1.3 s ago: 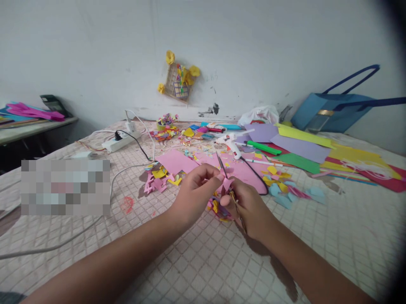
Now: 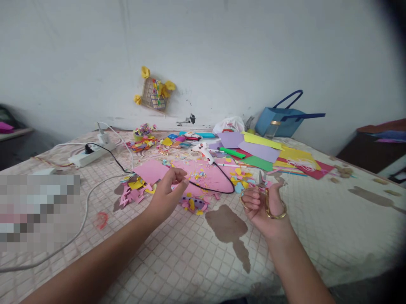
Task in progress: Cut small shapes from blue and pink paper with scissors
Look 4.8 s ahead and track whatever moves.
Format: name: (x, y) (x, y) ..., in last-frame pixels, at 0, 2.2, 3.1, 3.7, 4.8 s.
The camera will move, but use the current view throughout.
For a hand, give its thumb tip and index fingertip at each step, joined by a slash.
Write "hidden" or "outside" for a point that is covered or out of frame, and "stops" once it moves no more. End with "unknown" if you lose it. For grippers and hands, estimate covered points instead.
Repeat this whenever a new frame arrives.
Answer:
gold-handled scissors: (263, 189) (240, 151) (200, 186) (203, 181) (207, 178)
pink paper sheet: (151, 171) (160, 149) (182, 154) (187, 161) (198, 166)
left hand: (187, 180)/(187, 176) (154, 154)/(144, 148) (175, 164)/(170, 151) (183, 171)/(182, 160) (189, 178)/(190, 176)
right hand: (281, 176)/(260, 193) (223, 153)/(218, 159) (184, 195)/(190, 187) (186, 184)/(195, 184) (194, 180)/(202, 186)

